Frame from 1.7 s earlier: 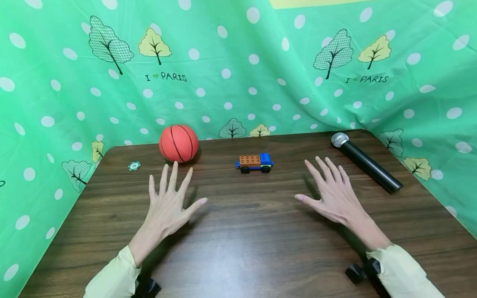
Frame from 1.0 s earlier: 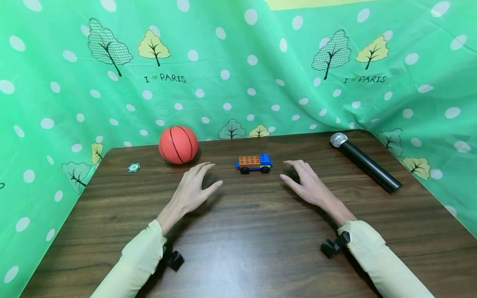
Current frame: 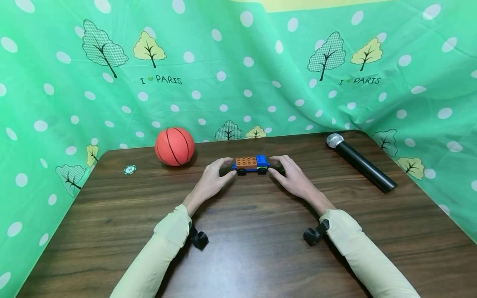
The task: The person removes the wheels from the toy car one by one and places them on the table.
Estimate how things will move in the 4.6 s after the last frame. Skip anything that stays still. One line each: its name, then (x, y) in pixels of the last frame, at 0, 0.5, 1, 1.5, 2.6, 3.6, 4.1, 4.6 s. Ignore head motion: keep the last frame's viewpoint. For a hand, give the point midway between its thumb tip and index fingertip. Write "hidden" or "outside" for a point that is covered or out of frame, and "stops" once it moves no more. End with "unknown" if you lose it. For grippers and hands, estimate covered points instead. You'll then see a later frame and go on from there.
blue and orange toy car: (251, 164) (251, 163) (250, 163) (250, 163) (246, 162) (246, 165) (243, 173) (235, 180)
black toy wheel: (262, 171) (261, 171) (261, 171) (261, 171) (258, 171) (260, 176) (257, 180) (250, 186)
black toy wheel: (241, 172) (242, 172) (242, 172) (242, 172) (237, 171) (235, 177) (231, 185) (227, 196)
left hand: (241, 165) (245, 161) (246, 161) (247, 162) (242, 160) (239, 166) (238, 164) (248, 175)
right hand: (277, 164) (271, 161) (271, 160) (269, 160) (266, 160) (268, 163) (266, 168) (257, 174)

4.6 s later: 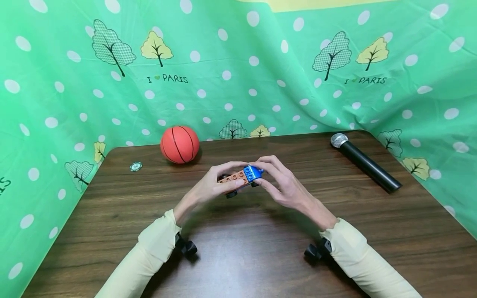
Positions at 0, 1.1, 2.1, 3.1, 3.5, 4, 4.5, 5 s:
blue and orange toy car: (240, 178) (244, 178) (246, 181) stops
black toy wheel: (232, 194) (252, 191) (256, 193) stops
right hand: (261, 173) (258, 162) (260, 164) stops

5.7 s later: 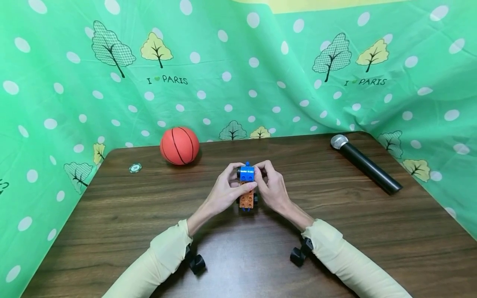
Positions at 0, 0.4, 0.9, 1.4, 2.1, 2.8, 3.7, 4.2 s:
left hand: (258, 176) (258, 176) (257, 177) (255, 177) (251, 174) stops

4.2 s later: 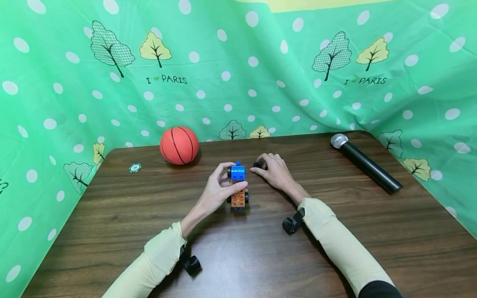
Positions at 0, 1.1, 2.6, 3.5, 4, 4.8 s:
blue and orange toy car: (238, 185) (235, 183) (237, 171) stops
black toy wheel: (247, 197) (244, 194) (248, 183) hidden hidden hidden
right hand: (261, 166) (263, 162) (253, 176) (253, 180) stops

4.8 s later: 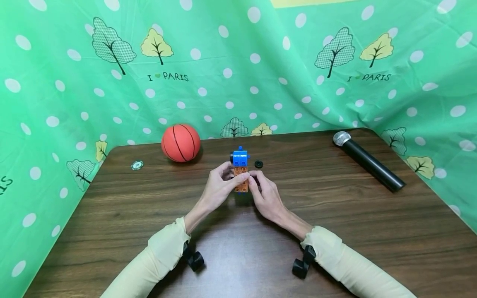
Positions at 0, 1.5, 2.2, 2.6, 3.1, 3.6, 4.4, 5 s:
black toy wheel: hidden hidden (251, 181) (251, 180) (252, 180) (252, 180) (266, 169) (274, 163)
right hand: (255, 178) (259, 184) (256, 180) (259, 182) (259, 184) (258, 181) (270, 169) (280, 163)

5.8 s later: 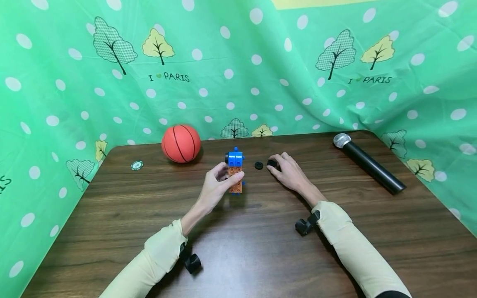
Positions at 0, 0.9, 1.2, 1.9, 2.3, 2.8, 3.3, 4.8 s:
blue and orange toy car: (236, 171) (241, 176) (245, 178) (239, 179) (237, 179) (235, 181) (236, 184) (241, 187)
right hand: (277, 164) (270, 160) (260, 161) (260, 176) (256, 181) (251, 189) (256, 181) (255, 172)

